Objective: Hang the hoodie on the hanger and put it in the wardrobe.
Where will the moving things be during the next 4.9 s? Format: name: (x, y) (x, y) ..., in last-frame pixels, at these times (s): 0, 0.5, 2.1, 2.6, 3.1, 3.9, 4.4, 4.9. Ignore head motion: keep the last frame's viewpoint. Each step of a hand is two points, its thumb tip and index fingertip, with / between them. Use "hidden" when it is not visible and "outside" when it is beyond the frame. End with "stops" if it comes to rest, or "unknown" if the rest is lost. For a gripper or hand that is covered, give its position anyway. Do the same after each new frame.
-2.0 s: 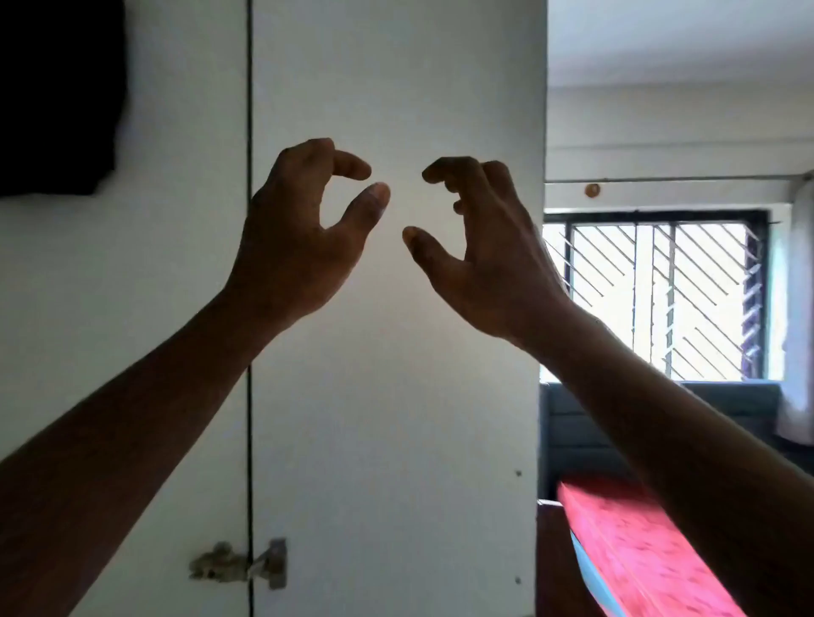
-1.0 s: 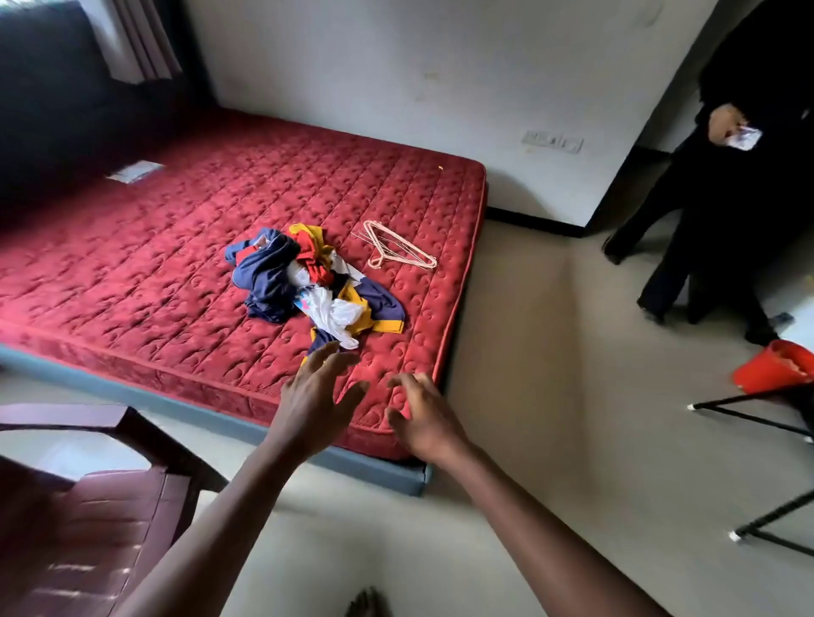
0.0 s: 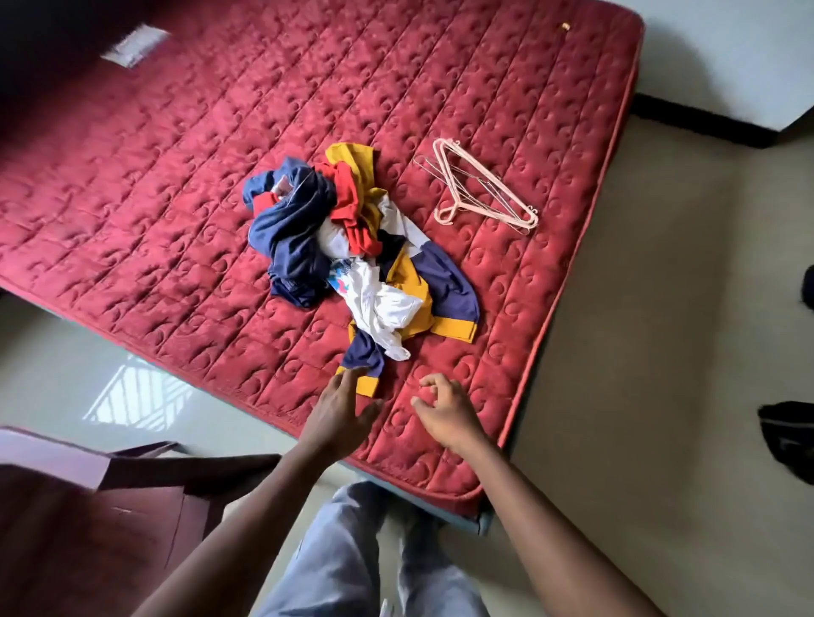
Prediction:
yellow, white and navy hoodie: (413, 274) (414, 272) (441, 223) (453, 340) (407, 293) (475, 367) (770, 295) (483, 311)
left hand: (384, 405)/(365, 373) (397, 330)/(394, 295) unknown
right hand: (412, 402)/(418, 388) (448, 320)/(484, 313) (577, 151)/(555, 173) (463, 236)/(469, 229) unknown

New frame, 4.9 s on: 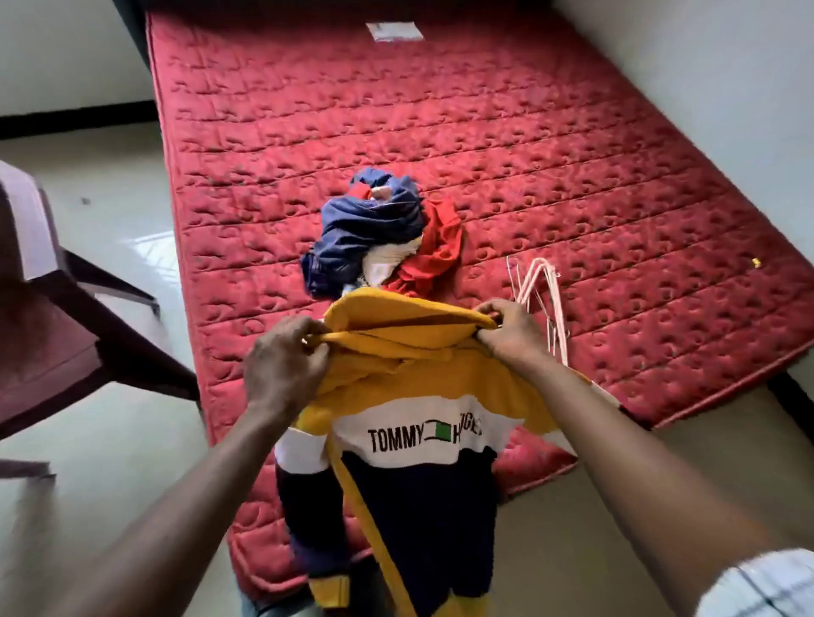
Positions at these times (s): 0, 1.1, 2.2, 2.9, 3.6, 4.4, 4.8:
yellow, white and navy hoodie: (413, 433) (447, 354) stops
thin wire hanger: hidden (526, 303) (528, 241) (530, 263) (441, 273) (409, 276) (407, 310)
pair of pink plastic hangers: (544, 305) (544, 305) (544, 305) (544, 305) (525, 307) stops
left hand: (328, 344)/(328, 329) (427, 376)/(400, 342) (429, 374)/(400, 341) (502, 317)/(490, 292) (452, 302)/(457, 298) (422, 278)/(443, 301) (422, 311)/(445, 328)
right hand: (480, 338)/(471, 323) (512, 322)/(523, 319) (528, 249)/(520, 250) (516, 273)/(512, 273) (497, 330)/(490, 327) (466, 343)/(469, 331) (485, 337)/(479, 330)

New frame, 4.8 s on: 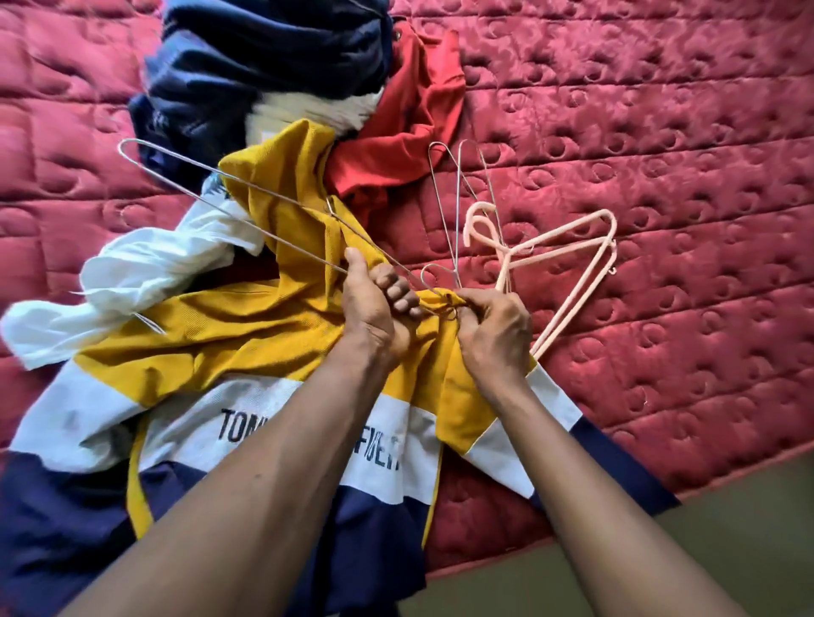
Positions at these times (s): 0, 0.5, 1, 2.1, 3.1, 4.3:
yellow, white and navy hoodie: (261, 407) (261, 407) (261, 407) (280, 423) (308, 421) (321, 430)
thin wire hanger: (312, 235) (328, 192) (288, 314) (157, 269) (355, 297) (388, 299)
left hand: (348, 243)/(382, 286) (330, 198)/(320, 285) (249, 353)/(224, 305) (155, 313)/(140, 212) (369, 313)/(360, 240) (382, 304)/(366, 286)
right hand: (462, 309)/(454, 293) (468, 250)/(451, 254) (390, 303)/(388, 328) (404, 298)/(394, 298) (394, 296)/(428, 250) (379, 307)/(374, 293)

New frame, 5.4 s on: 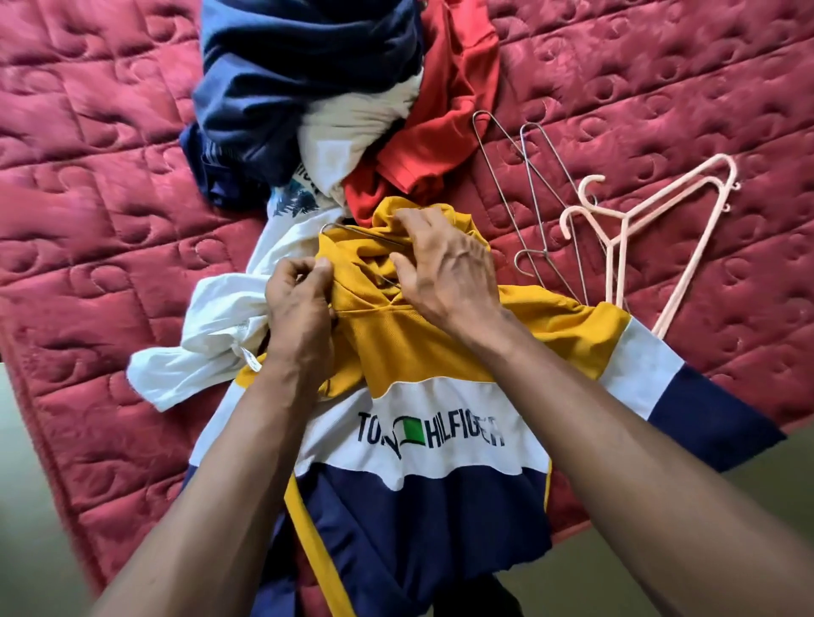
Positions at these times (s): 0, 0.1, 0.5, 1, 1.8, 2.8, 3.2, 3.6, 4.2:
yellow, white and navy hoodie: (407, 413) (408, 412) (411, 416) (404, 418) (423, 418) hidden hidden hidden hidden
thin wire hanger: (407, 248) (395, 247) (396, 262) (410, 269) (431, 280) hidden hidden hidden hidden
left hand: (326, 262)/(322, 270) (323, 265)/(319, 272) (323, 290)/(322, 276) (319, 223)/(327, 214) (431, 279)/(418, 263) unknown
right hand: (397, 254)/(402, 223) (387, 251)/(385, 228) (396, 262)/(401, 251) (399, 289)/(398, 297) (494, 273)/(490, 272) unknown

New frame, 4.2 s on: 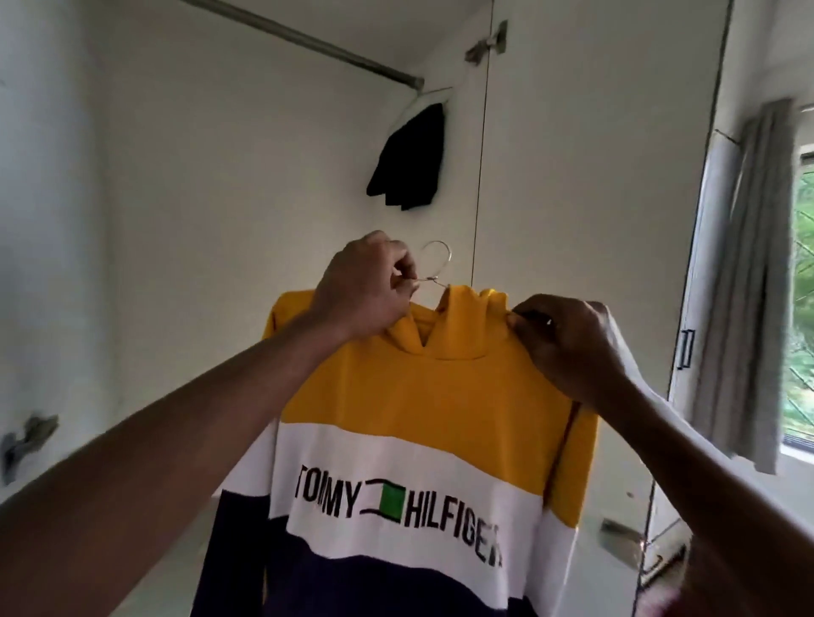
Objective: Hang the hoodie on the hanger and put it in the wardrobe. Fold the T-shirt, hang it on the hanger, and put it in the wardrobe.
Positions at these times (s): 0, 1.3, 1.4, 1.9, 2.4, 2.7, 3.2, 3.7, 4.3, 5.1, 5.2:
yellow, white and navy hoodie: (401, 471) (405, 199) (406, 191) (411, 191) (412, 199) (412, 199) (412, 199) hidden hidden hidden hidden
thin wire hanger: (430, 282) (387, 109) (390, 102) (398, 107) (392, 115) (392, 115) hidden hidden hidden hidden hidden
left hand: (417, 284)/(413, 279) (410, 147)/(403, 130) (415, 136)/(408, 121) (415, 148)/(411, 132) (403, 189)/(404, 175) (405, 199)/(406, 184) (485, 345)/(495, 325) outside outside unknown
right hand: (513, 313)/(511, 310) (420, 80)/(440, 75) (423, 71)/(441, 67) (425, 80)/(443, 69) (440, 128)/(451, 95) (445, 174)/(458, 134) (521, 377)/(545, 325) outside unknown

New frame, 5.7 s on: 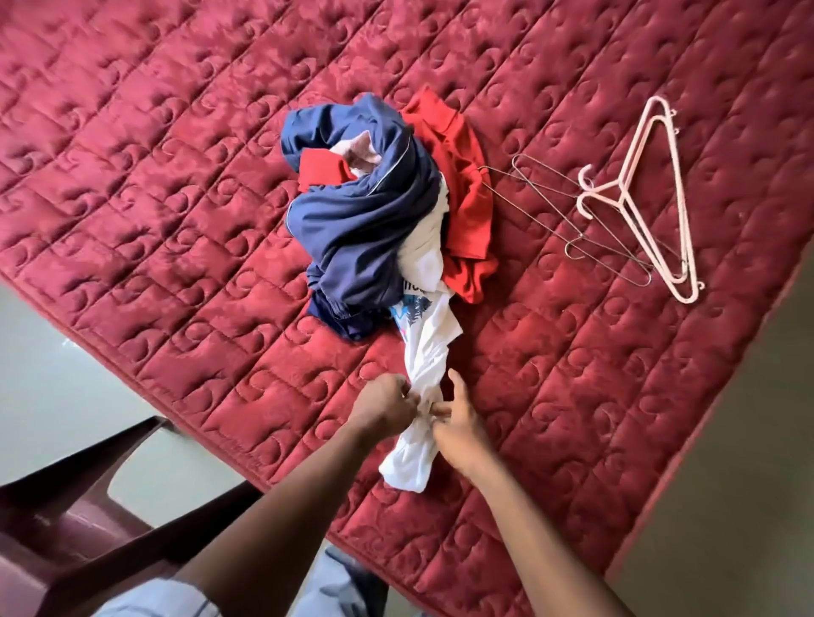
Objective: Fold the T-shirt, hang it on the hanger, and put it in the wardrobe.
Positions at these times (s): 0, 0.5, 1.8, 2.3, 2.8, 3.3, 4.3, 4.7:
white mountain-print T-shirt: (422, 382) (490, 425) hidden hidden hidden hidden (376, 368) (401, 321)
left hand: (413, 392)/(406, 406) (535, 394)/(502, 414) unknown
right hand: (434, 421)/(451, 370) (455, 440)/(498, 361) unknown

